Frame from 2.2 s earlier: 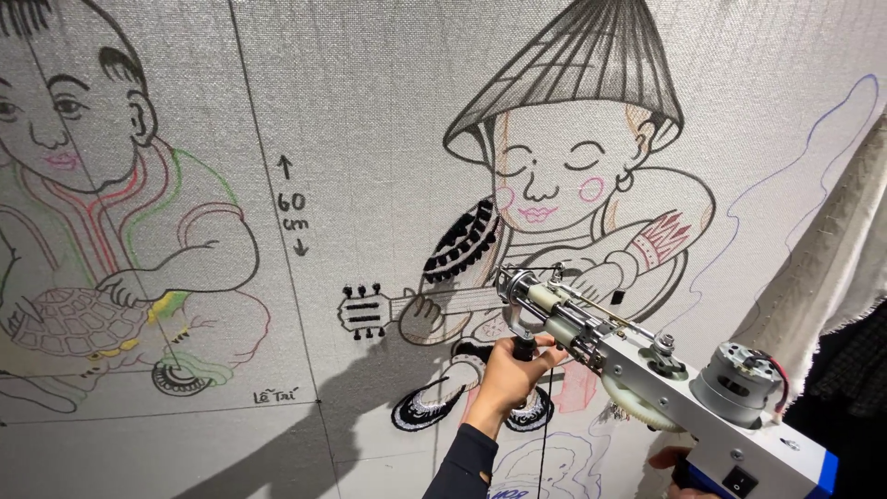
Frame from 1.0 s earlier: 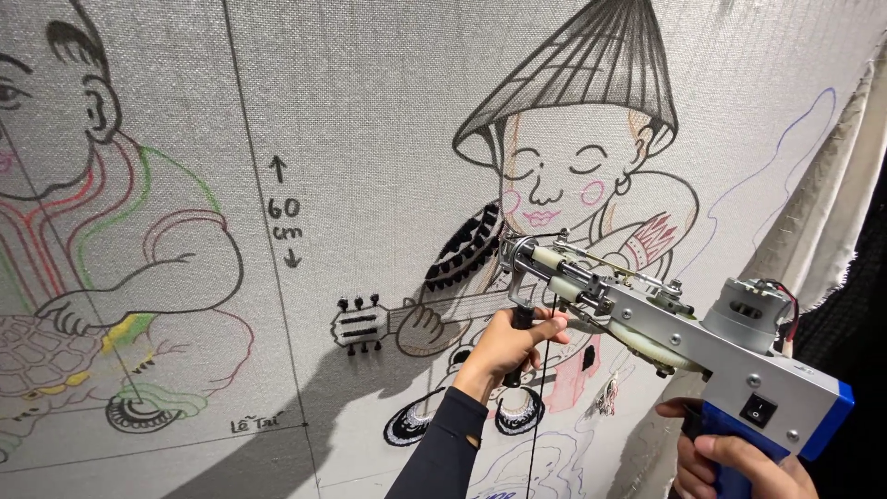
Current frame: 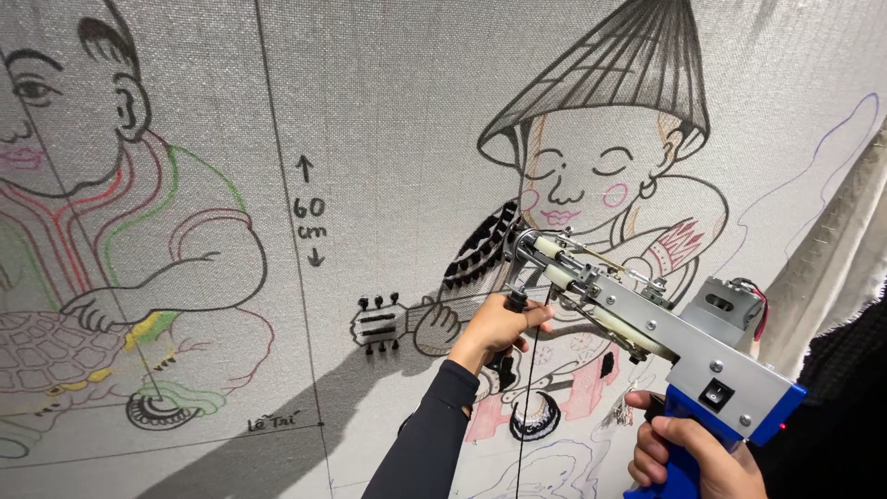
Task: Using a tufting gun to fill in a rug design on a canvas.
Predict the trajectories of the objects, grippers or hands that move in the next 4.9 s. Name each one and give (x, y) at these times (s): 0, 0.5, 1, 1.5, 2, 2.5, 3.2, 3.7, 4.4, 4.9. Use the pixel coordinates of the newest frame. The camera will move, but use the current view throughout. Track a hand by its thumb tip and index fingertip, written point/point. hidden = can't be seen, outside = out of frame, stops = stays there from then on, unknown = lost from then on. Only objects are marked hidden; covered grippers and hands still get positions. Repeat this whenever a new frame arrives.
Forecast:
silver and blue tufting gun: (661, 330) (650, 330) (649, 333) (657, 332) (662, 332) (694, 344) (546, 363) (463, 400) (475, 434) (478, 443)
left hand: (551, 311)/(548, 315) (547, 303)/(545, 305) (548, 301)/(544, 300) (552, 297)/(548, 302) (559, 296)/(554, 300) (578, 308)/(582, 315) (448, 369)/(462, 380) (382, 409)/(394, 424) (396, 426)/(399, 442) (395, 437)/(398, 452)
right hand: (662, 426)/(636, 401) (641, 422)/(625, 408) (641, 428)/(625, 409) (644, 427)/(630, 408) (652, 428)/(637, 407) (715, 442)/(680, 406) (653, 297)/(592, 303) (492, 244)/(492, 240) (501, 231)/(503, 226) (514, 247)/(513, 238)

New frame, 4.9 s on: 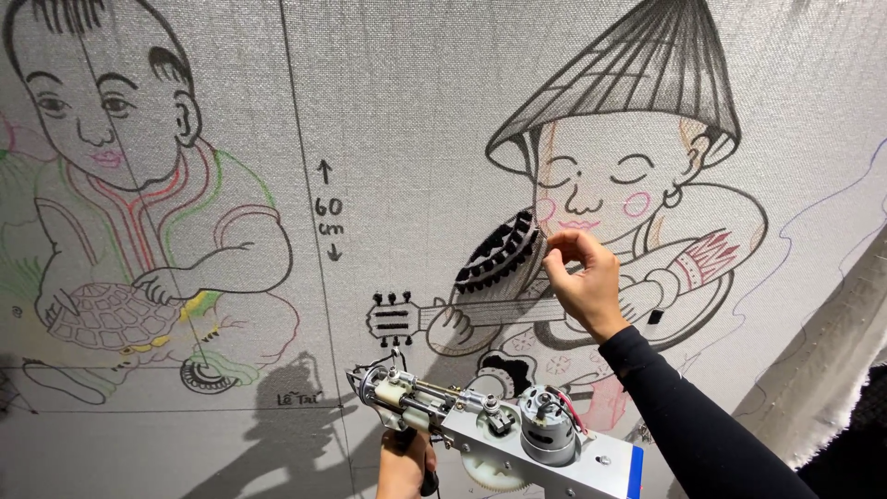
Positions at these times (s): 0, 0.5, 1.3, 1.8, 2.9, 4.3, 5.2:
silver and blue tufting gun: (507, 444) (516, 456) (530, 466) (572, 421) (752, 343) (713, 341) (659, 328)
left hand: (426, 425)/(428, 439) (435, 433)/(435, 450) (444, 453)/(447, 473) (480, 413)/(485, 425) (620, 330)/(614, 340) (607, 317)/(603, 317) (581, 296)/(578, 300)
right hand: (551, 250)/(551, 241) (541, 279)/(541, 234) (544, 286)/(539, 232) (684, 426)/(635, 381) (780, 428)/(755, 411) (753, 431)/(746, 397) (671, 407)/(694, 396)

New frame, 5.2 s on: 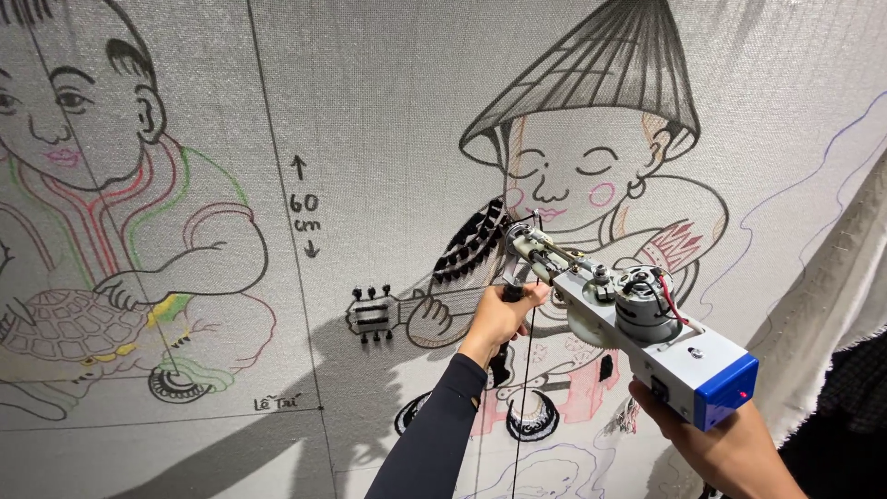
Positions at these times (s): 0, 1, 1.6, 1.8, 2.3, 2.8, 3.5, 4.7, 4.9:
silver and blue tufting gun: (617, 316) (647, 332) (712, 362) (697, 353) (681, 335) (664, 325) (614, 297) (707, 344) (714, 349)
left hand: (546, 290)/(543, 295) (552, 300)/(551, 304) (584, 323)/(586, 325) (580, 322)/(580, 327) (564, 322)/(564, 326) (562, 303)/(557, 316) (545, 273)/(538, 284) (573, 291)/(561, 295) (514, 239)/(498, 237)
right hand: (630, 388)/(650, 377) (664, 415)/(671, 380) (740, 457)/(726, 409) (748, 434)/(713, 404) (710, 444)/(702, 396) (689, 424)/(685, 384) (633, 383)/(641, 372) (727, 455)/(707, 398) (725, 455)/(706, 399)

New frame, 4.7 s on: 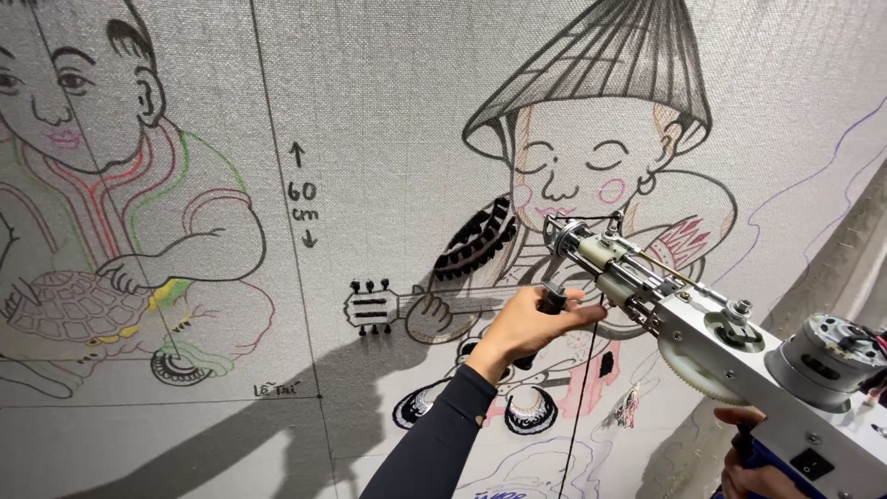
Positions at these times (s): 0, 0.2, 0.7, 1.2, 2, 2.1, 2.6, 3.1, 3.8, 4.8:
silver and blue tufting gun: (730, 363) (734, 364) (727, 374) (717, 375) (694, 353) (689, 347) (690, 349) (694, 346) (628, 325) (627, 327)
left hand: (587, 305)/(574, 308) (524, 248)/(507, 244) (504, 255)/(496, 258) (524, 273)/(513, 277) (571, 327)/(569, 334) (570, 326)/(566, 333) (573, 336)/(572, 331) (578, 333)/(576, 329) (553, 307)/(547, 308) (551, 302)/(544, 298)
right hand: (746, 479)/(725, 416) (744, 478)/(724, 416) (783, 477)/(759, 434) (822, 458)/(774, 439) (737, 437)/(698, 403) (721, 460)/(705, 404) (714, 464)/(706, 410) (718, 463)/(712, 409) (675, 421)/(696, 367) (674, 422)/(684, 379)

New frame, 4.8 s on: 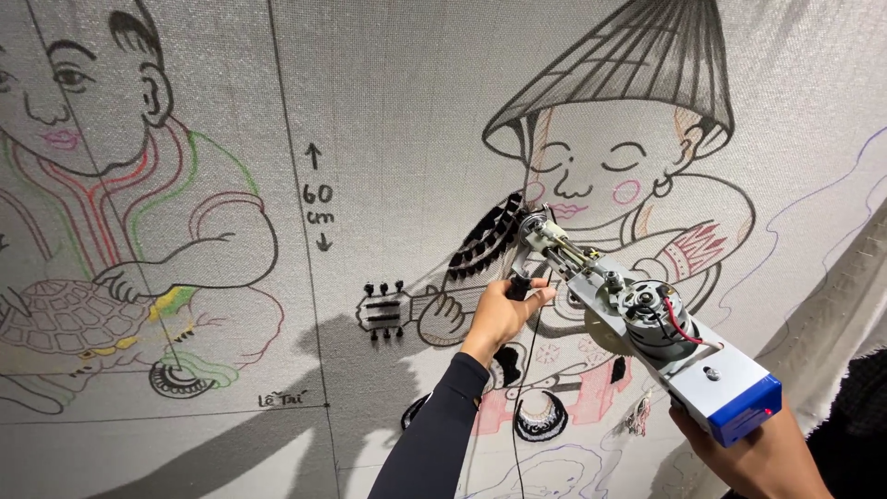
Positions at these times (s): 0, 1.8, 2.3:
left hand: (553, 295)/(545, 291) (506, 243)/(501, 248) (511, 242)/(498, 243)

